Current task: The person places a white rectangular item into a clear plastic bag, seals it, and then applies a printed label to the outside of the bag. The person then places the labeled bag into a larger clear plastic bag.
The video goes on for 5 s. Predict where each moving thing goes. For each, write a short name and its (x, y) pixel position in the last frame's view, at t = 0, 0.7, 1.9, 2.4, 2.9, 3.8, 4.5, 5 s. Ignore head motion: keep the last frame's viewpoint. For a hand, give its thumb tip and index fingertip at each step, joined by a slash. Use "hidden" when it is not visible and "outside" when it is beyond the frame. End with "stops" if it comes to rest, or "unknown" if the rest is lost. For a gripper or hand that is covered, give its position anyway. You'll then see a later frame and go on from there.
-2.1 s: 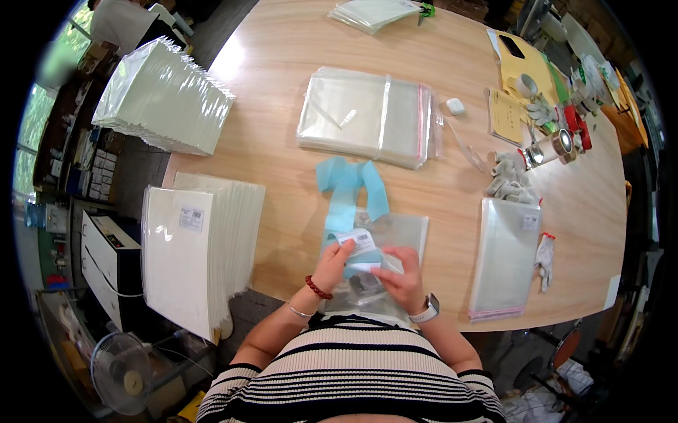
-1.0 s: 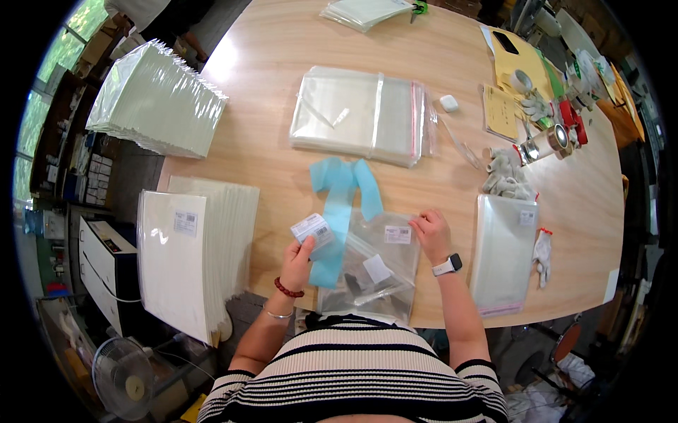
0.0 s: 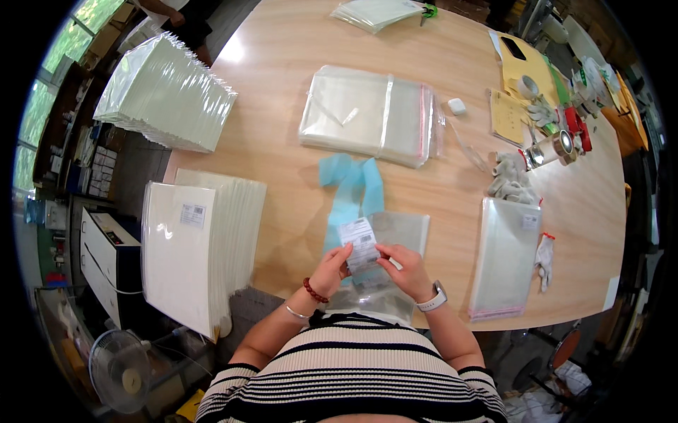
bunch of labeled clear plastic bags: (371, 290) (371, 290) (374, 271) (373, 286) (373, 286) (374, 273) (370, 275) (369, 283)
white printed label: (362, 255) (374, 273) (401, 235) hidden hidden hidden hidden hidden
white printed label: (358, 239) (333, 232) (319, 231) (354, 244) (361, 258) (402, 234) (379, 259) hidden
white printed label: (354, 226) (323, 220) (308, 217) (345, 228) (355, 246) (327, 241) (314, 232) (356, 251)
left hand: (353, 249)/(365, 249) (328, 233)/(339, 233) (314, 236)/(325, 235) (345, 253)/(354, 247) (353, 246)/(364, 247) (325, 238)/(337, 238) (314, 233)/(328, 231) (354, 250)/(355, 241)
right hand: (380, 262)/(378, 249) (398, 269)/(397, 265) (419, 224)/(424, 224) (385, 256)/(382, 249) (378, 270)/(373, 260) (414, 224)/(421, 214) (385, 269)/(388, 267) (375, 261)/(376, 241)

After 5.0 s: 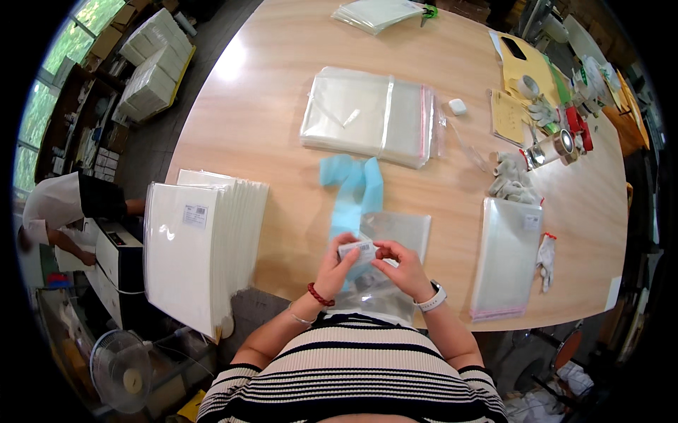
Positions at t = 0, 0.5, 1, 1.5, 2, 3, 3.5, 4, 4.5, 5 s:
blue label backing strip: (347, 207) (347, 208) (345, 209) (338, 224) (336, 206) stops
bunch of labeled clear plastic bags: (371, 286) (371, 286) (371, 286) (371, 286) (371, 286) (371, 286) (377, 265) (375, 276) (374, 283) (369, 285)
white printed label: (357, 252) (354, 260) (348, 256) (286, 247) (366, 282) (401, 232) (400, 232) hidden hidden hidden
left hand: (355, 251)/(356, 241) (361, 265)/(361, 252) (343, 255)/(345, 250) (287, 237)/(294, 254) (373, 273)/(365, 296) (394, 252)/(392, 245) (356, 258)/(356, 246) (353, 263)/(354, 254) (376, 248)/(376, 247) (353, 269)/(354, 267)
right hand: (376, 261)/(377, 242) (368, 260)/(374, 229) (359, 260)/(363, 229) (332, 210)/(334, 190) (383, 270)/(384, 268) (413, 232)/(421, 225) (418, 226)/(424, 224) (406, 243)/(412, 242) (416, 240)/(424, 237) (407, 287)/(402, 269)

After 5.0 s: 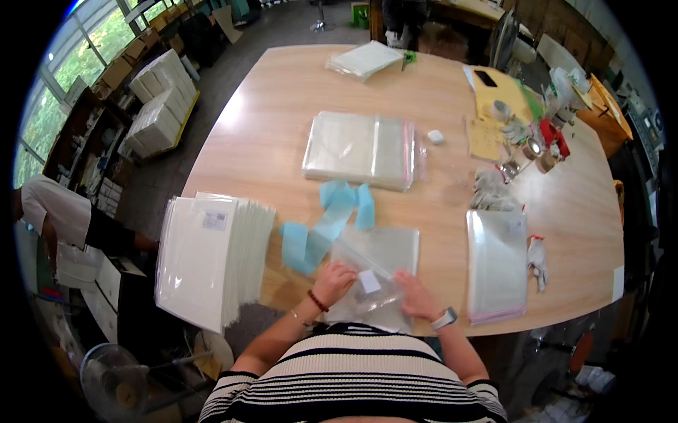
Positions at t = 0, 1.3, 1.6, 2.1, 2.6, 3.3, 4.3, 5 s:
blue label backing strip: (334, 220) (334, 220) (334, 220) (334, 220) (334, 220) (334, 220) (302, 214) (425, 331)
bunch of labeled clear plastic bags: (367, 283) (352, 297) (360, 303) (492, 291) (524, 268) (506, 262) (502, 277) (502, 277)
left hand: (353, 280)/(353, 278) (312, 249)/(313, 242) (334, 278)/(334, 270) (335, 284)/(327, 269) (328, 286)/(319, 274) (332, 296)/(322, 289) (328, 238)/(315, 223) (338, 294)/(331, 288)
right hand: (404, 295)/(398, 277) (396, 301)/(390, 295) (404, 319)/(402, 310) (529, 261)/(523, 268) (538, 246)/(535, 246) (512, 249)/(515, 245) (315, 221)/(319, 207) (459, 349)/(457, 342)

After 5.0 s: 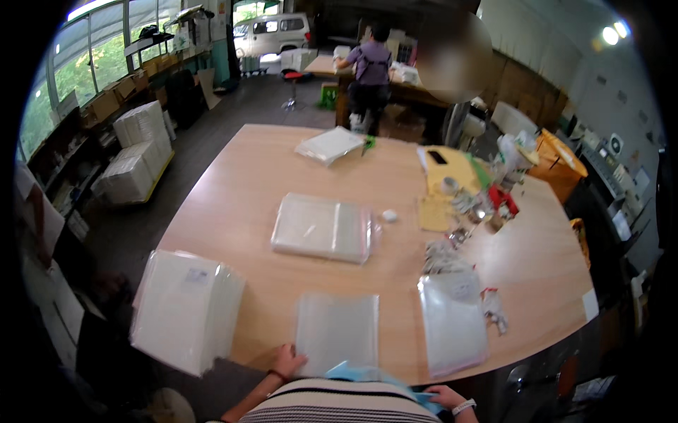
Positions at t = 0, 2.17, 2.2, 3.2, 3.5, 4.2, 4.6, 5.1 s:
stack of unlabeled clear plastic bags: (337, 334) (335, 342) (333, 343) (268, 382) (140, 404) (285, 290) (341, 320) (347, 324)
left hand: (305, 356)/(297, 352) (310, 345)/(310, 340) (308, 344)/(308, 340) (242, 398)/(243, 396) outside (245, 325)/(242, 319) (325, 340)/(320, 336) (321, 356)/(328, 357)
right hand: (429, 400)/(426, 394) (346, 358)/(350, 358) (345, 359)/(348, 359) (345, 329)/(343, 321) (330, 362)/(326, 352) (367, 319)/(338, 317) (402, 329)/(381, 321) (389, 345)/(391, 342)

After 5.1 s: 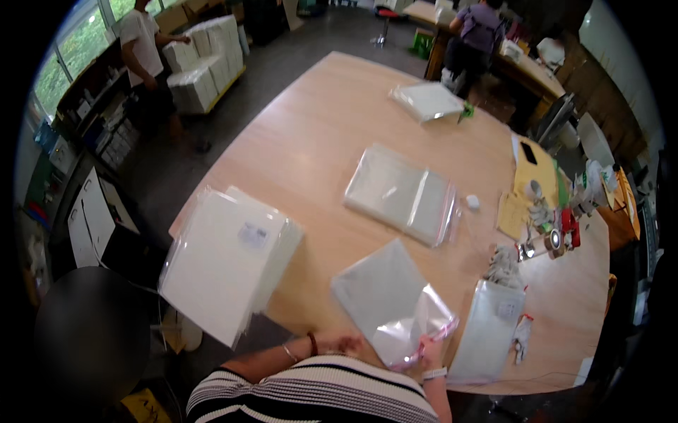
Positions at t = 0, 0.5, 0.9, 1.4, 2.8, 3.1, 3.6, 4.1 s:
stack of unlabeled clear plastic bags: (393, 304) (414, 309) (484, 291) (489, 219) (432, 222) (436, 220) stops
large clear pack of plastic bags: (400, 196) (400, 196) (401, 195) (393, 193) (389, 184) stops
left hand: (357, 331)/(362, 332) (376, 261)/(375, 254) (415, 222)/(410, 210) (411, 213)/(415, 210) (392, 197)/(395, 183) (393, 195)/(403, 180) (399, 195)/(395, 191) (423, 186)/(423, 183)
right hand: (422, 335)/(425, 333) (457, 328)/(460, 330) (527, 274)/(523, 275) (530, 217)/(530, 215) (466, 244)/(467, 245) (467, 242)/(468, 242) (466, 239)/(467, 240) (464, 244)/(465, 239)

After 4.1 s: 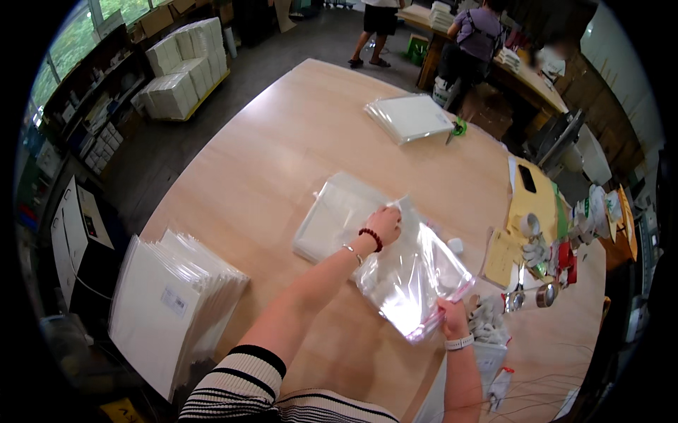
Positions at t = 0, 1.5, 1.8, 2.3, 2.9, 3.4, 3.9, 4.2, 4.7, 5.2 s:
stack of unlabeled clear plastic bags: (410, 270) (411, 276) (407, 272) (404, 268) (372, 244) (371, 237) (367, 237) (366, 233) (366, 233) (371, 237)
large clear pack of plastic bags: (355, 224) (353, 228) (351, 227) (351, 230) (362, 239) (368, 236) (366, 238) (364, 234) (366, 234) (371, 238)
left hand: (396, 226)/(395, 221) (405, 212)/(389, 206) (402, 200)/(400, 198) (394, 201)/(396, 190) (313, 221)/(310, 208) (287, 179)/(294, 174) (314, 258)/(304, 246) (335, 279)/(334, 287) (288, 244)/(284, 240) (309, 241)/(299, 226)
right hand: (439, 299)/(441, 293) (439, 302)/(441, 299) (441, 300)/(442, 292) (447, 292)/(448, 285) (423, 258)/(423, 253) (421, 253)/(423, 253) (420, 256)/(435, 245) (379, 291)/(381, 272) (382, 294)/(384, 276) (416, 270)/(428, 260)

